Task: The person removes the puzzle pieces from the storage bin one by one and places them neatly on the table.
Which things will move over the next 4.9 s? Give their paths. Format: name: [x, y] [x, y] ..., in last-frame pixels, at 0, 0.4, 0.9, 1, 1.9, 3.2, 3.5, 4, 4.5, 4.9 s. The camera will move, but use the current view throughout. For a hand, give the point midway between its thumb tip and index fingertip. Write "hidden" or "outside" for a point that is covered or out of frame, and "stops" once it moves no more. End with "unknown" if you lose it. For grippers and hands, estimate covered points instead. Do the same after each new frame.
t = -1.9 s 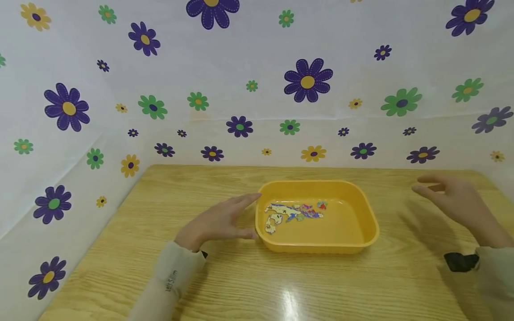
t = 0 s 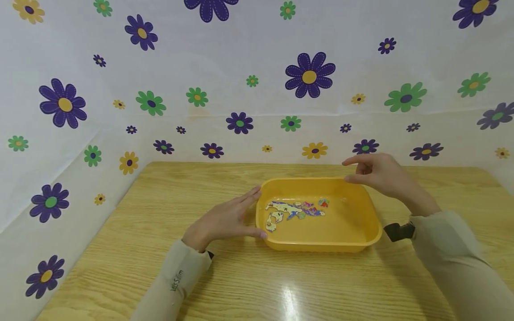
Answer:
red and blue puzzle piece: [324, 203] [324, 203] [324, 203] [324, 203] [324, 203] [326, 204] [325, 203] [322, 189] [342, 172] [363, 168]
right hand: [343, 174] [334, 172] [324, 175] [322, 178] [323, 199] [325, 206] [324, 205] [320, 191] [340, 175] [360, 171]

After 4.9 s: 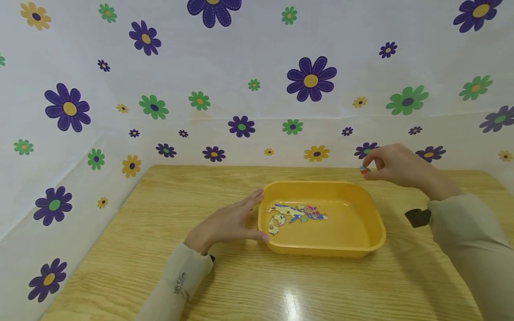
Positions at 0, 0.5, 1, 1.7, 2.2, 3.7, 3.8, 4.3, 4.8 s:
red and blue puzzle piece: [365, 170] [382, 174] [394, 182] [405, 193] hidden [402, 205] stops
right hand: [362, 173] [378, 177] [389, 184] [402, 196] [405, 197] [380, 180] [377, 179] [366, 175] [351, 172]

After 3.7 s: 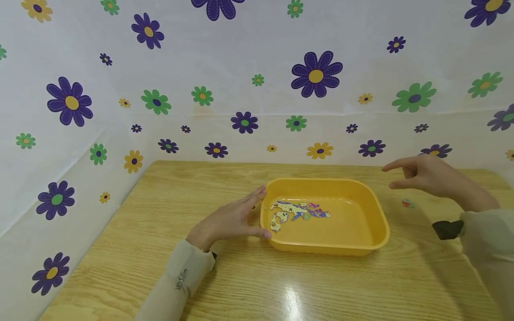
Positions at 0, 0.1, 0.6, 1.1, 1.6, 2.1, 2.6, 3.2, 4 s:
right hand: [385, 178] [382, 177] [371, 173] [356, 170] [346, 168] [336, 170] [329, 175] [318, 187] [314, 199]

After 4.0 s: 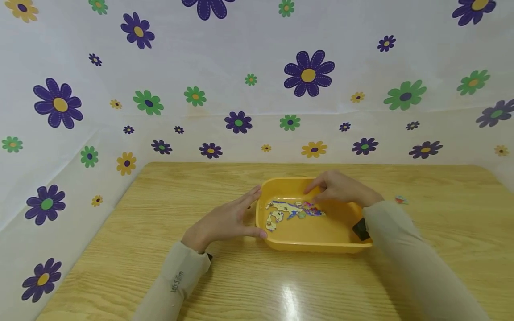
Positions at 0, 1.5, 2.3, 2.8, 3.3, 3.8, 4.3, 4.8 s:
pink and purple puzzle piece: [308, 205] [308, 205] [306, 197] [308, 187] [316, 176] [326, 168] [341, 167] [362, 170]
right hand: [309, 197] [306, 205] [305, 198] [308, 189] [315, 178] [324, 171] [339, 170] [358, 172]

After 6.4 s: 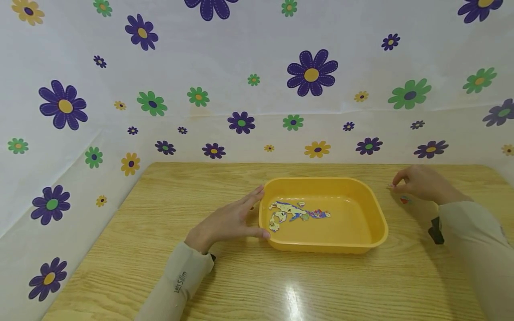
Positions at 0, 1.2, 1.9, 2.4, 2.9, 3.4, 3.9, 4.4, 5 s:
right hand: [389, 189] [376, 170] [358, 166] [345, 165] [332, 167] [321, 172] [314, 180] [307, 192] [301, 202]

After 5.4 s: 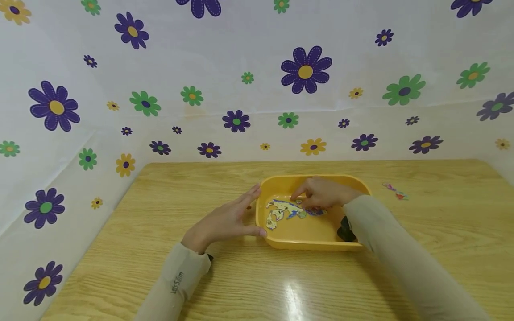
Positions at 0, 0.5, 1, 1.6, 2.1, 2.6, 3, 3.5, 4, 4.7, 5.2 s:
small cream puzzle piece: [298, 202] [298, 202] [300, 199] [303, 186] [313, 176] [325, 169] [342, 164] [358, 165] [373, 168] [391, 172] [399, 178]
right hand: [295, 203] [297, 203] [299, 202] [303, 186] [312, 178] [323, 171] [340, 166] [355, 167] [369, 170] [388, 173] [397, 179]

